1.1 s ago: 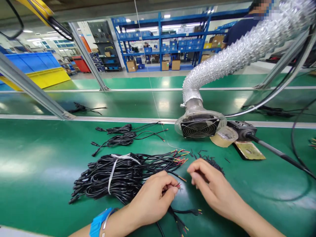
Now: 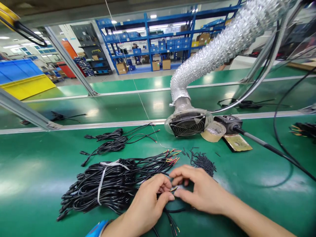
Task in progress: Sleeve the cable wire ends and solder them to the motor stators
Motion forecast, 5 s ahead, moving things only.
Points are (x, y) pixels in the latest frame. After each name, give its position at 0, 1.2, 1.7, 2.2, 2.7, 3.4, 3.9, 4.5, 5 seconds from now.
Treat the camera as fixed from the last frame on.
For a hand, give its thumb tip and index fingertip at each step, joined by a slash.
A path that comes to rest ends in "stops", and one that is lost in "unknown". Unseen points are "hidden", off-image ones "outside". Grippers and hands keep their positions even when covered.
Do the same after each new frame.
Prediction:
black cable with stripped wire ends: (170, 190) (165, 187) (166, 187) (166, 187) (168, 188) (168, 185) (168, 186) (170, 190) (170, 215)
small black heat-shrink sleeve: hidden (175, 181) (175, 182) (174, 182) (171, 187) hidden hidden hidden hidden
left hand: (170, 194)/(171, 194) (168, 188)/(169, 191) (168, 188)/(169, 192) (168, 188)/(169, 191) (169, 190)/(171, 189) (166, 187)/(169, 188) (167, 188)/(168, 192) (169, 192)/(170, 193) (153, 181)/(157, 177)
right hand: (181, 188)/(173, 180) (180, 181)/(178, 182) (181, 182)/(179, 183) (182, 182)/(179, 183) (177, 189)/(172, 190) (191, 156)/(192, 160) (184, 182)/(177, 183) (180, 189)/(172, 189) (190, 222)/(174, 212)

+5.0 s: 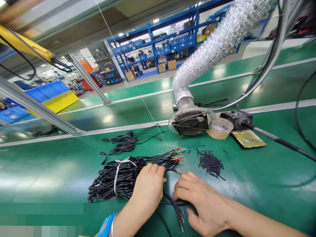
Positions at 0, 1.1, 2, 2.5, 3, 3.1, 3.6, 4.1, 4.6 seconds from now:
black cable with stripped wire ends: hidden (177, 172) (177, 177) (176, 175) (174, 178) stops
small black heat-shrink sleeve: hidden hidden hidden hidden (191, 163) (187, 167) (184, 172) stops
left hand: (160, 177)/(164, 174) (176, 181)/(179, 170) (173, 181)/(179, 176) (176, 179)/(180, 180) (180, 180)/(182, 183) (179, 181)/(179, 183) (182, 183)/(177, 188) stops
right hand: (194, 215)/(179, 205) (203, 165)/(200, 165) (212, 168)/(202, 172) (204, 160)/(195, 161) (193, 162)/(193, 165) (191, 167)/(191, 167) (190, 173)/(188, 172) (188, 174)/(184, 166) (190, 172)/(188, 162)

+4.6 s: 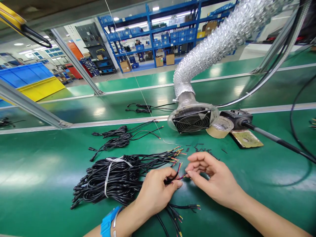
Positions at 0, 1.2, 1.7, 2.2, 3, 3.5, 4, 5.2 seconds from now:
black cable with stripped wire ends: (173, 180) (173, 181) (174, 180) (173, 180) (174, 180) (176, 184) (180, 183) (181, 183)
left hand: (180, 182)/(177, 187) (180, 184)/(177, 189) (179, 183)/(176, 188) (179, 182)/(176, 188) (178, 183)/(175, 190) (180, 191)/(179, 187) (185, 184)/(189, 192) (184, 185)/(185, 192)
right hand: (191, 172)/(189, 162) (201, 159)/(204, 162) (200, 158)/(201, 163) (197, 155)/(198, 160) (193, 176)/(183, 173) (197, 178)/(190, 178) (203, 177)/(206, 183) (199, 179)/(194, 176)

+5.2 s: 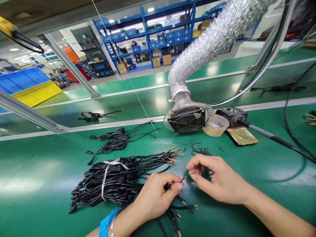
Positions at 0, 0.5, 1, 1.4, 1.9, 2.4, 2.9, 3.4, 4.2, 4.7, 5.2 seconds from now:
right hand: (195, 178)/(190, 176) (196, 177)/(191, 175) (195, 177)/(190, 175) (200, 172)/(195, 170) (212, 172)/(212, 176) (202, 166)/(204, 171) (194, 178)/(192, 179) (196, 181)/(190, 181) (191, 183)/(182, 190) (201, 174)/(205, 181) (194, 176)/(184, 175)

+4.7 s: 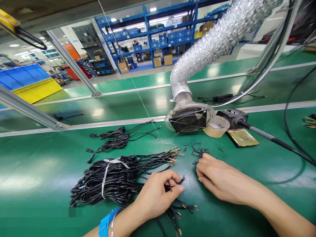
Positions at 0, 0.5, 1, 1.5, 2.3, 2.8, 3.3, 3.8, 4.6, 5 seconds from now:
black cable with stripped wire ends: (178, 183) (178, 184) (179, 184) (181, 189) (181, 191) stops
left hand: (182, 188)/(182, 186) (181, 186)/(182, 189) (181, 186)/(182, 190) (181, 196)/(180, 193) (175, 183)/(179, 189) (176, 187)/(176, 187) (177, 188)/(175, 187) (175, 188)/(173, 187) (175, 189)/(175, 188) (174, 188)/(169, 182)
right hand: (201, 174)/(205, 181) (194, 176)/(185, 175) (192, 179)/(181, 173) (201, 169)/(193, 169) (187, 173)/(182, 178) (186, 176)/(179, 171) (186, 181)/(177, 181) (186, 175)/(178, 168) (183, 177)/(177, 172) (180, 184)/(169, 177)

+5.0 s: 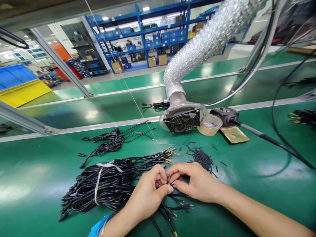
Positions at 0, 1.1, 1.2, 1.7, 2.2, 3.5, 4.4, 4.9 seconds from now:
small black heat-shrink sleeve: hidden (178, 176) (176, 178) (174, 180) (171, 183) hidden hidden hidden
left hand: (170, 189)/(165, 183) (172, 189)/(169, 186) (171, 189)/(169, 187) (171, 189)/(169, 187) (174, 191)/(169, 190) (174, 182)/(179, 186) (175, 184)/(177, 185) (174, 184)/(172, 186)
right hand: (176, 184)/(165, 178) (181, 176)/(181, 179) (181, 176)/(181, 180) (181, 176)/(180, 180) (182, 185)/(174, 188) (181, 175)/(175, 177) (180, 176)/(173, 170) (179, 177)/(170, 162)

